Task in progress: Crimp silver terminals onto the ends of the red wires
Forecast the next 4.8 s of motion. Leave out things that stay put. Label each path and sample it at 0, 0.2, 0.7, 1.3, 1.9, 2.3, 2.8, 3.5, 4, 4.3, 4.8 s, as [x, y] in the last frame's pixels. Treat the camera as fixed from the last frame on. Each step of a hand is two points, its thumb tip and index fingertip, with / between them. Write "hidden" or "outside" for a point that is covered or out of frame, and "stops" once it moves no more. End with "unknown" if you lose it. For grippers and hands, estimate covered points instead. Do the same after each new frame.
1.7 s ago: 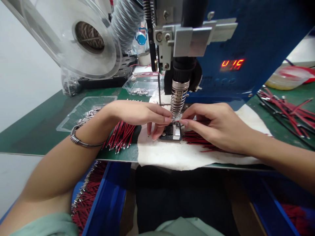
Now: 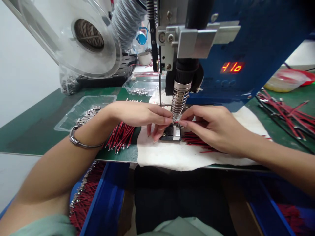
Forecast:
left hand: [174, 126]/[161, 135] [173, 125]/[161, 134] [175, 127]/[157, 134] [172, 126]/[163, 134] [173, 125]/[161, 132] [173, 127]/[160, 129] [173, 126]/[160, 131] [173, 126]/[163, 133] [174, 124]/[159, 133] [174, 126]/[159, 133] [173, 124]/[155, 129]

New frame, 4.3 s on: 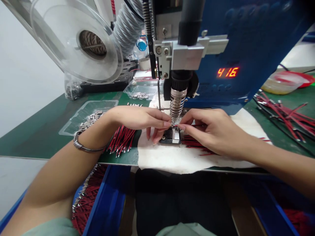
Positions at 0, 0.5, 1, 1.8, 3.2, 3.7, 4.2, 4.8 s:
left hand: [173, 129]/[159, 137] [172, 127]/[154, 132] [173, 132]/[155, 136] [171, 129]/[157, 139] [174, 129]/[158, 135] [169, 129]/[158, 135] [163, 118]/[139, 124] [161, 111]/[147, 115]

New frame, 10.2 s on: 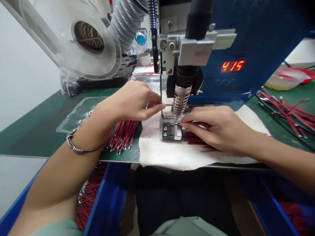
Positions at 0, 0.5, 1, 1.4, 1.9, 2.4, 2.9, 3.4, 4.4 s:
red wire with silver terminal: [179, 125] [179, 125] [181, 129] [185, 134] stops
right hand: [185, 123]/[179, 128] [185, 123]/[180, 129] [190, 128]/[185, 134] [189, 133]/[186, 139] [187, 130]/[186, 135] [192, 129]/[186, 138] [191, 129]/[185, 136] [188, 129]/[188, 137] [190, 129]/[189, 136]

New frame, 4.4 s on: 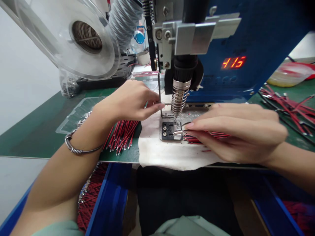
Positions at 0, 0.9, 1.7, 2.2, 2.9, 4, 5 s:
red wire with silver terminal: [185, 131] [186, 131] [188, 131] [193, 143] [207, 163] [185, 161] [191, 158]
right hand: [189, 128]/[189, 136] [189, 127]/[189, 134] [189, 127]/[188, 138] [190, 139]/[198, 153] [188, 144]/[198, 155] [176, 140]/[186, 161] [184, 139]/[186, 154]

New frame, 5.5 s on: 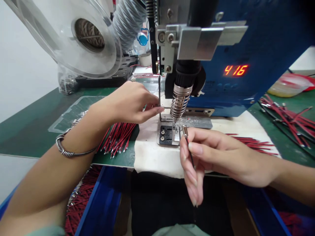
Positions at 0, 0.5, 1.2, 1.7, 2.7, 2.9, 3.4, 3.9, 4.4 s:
red wire with silver terminal: [192, 164] [189, 172] [182, 179] [183, 179] [179, 178] [178, 181] [178, 172] [179, 178] [179, 178]
left hand: [159, 109]/[143, 115] [159, 109]/[145, 115] [159, 109]/[144, 114] [159, 110]/[144, 114] [164, 131]/[154, 155] [168, 137]/[153, 162] [185, 160]/[154, 167] [183, 157]/[155, 166] [174, 146]/[157, 166]
right hand: [187, 145]/[187, 161] [184, 155]/[188, 167] [173, 156]/[175, 177] [176, 157]/[175, 176] [172, 159]/[162, 161] [170, 162]/[170, 174] [172, 163]/[171, 178] [171, 162]/[170, 175] [169, 162]/[172, 178]

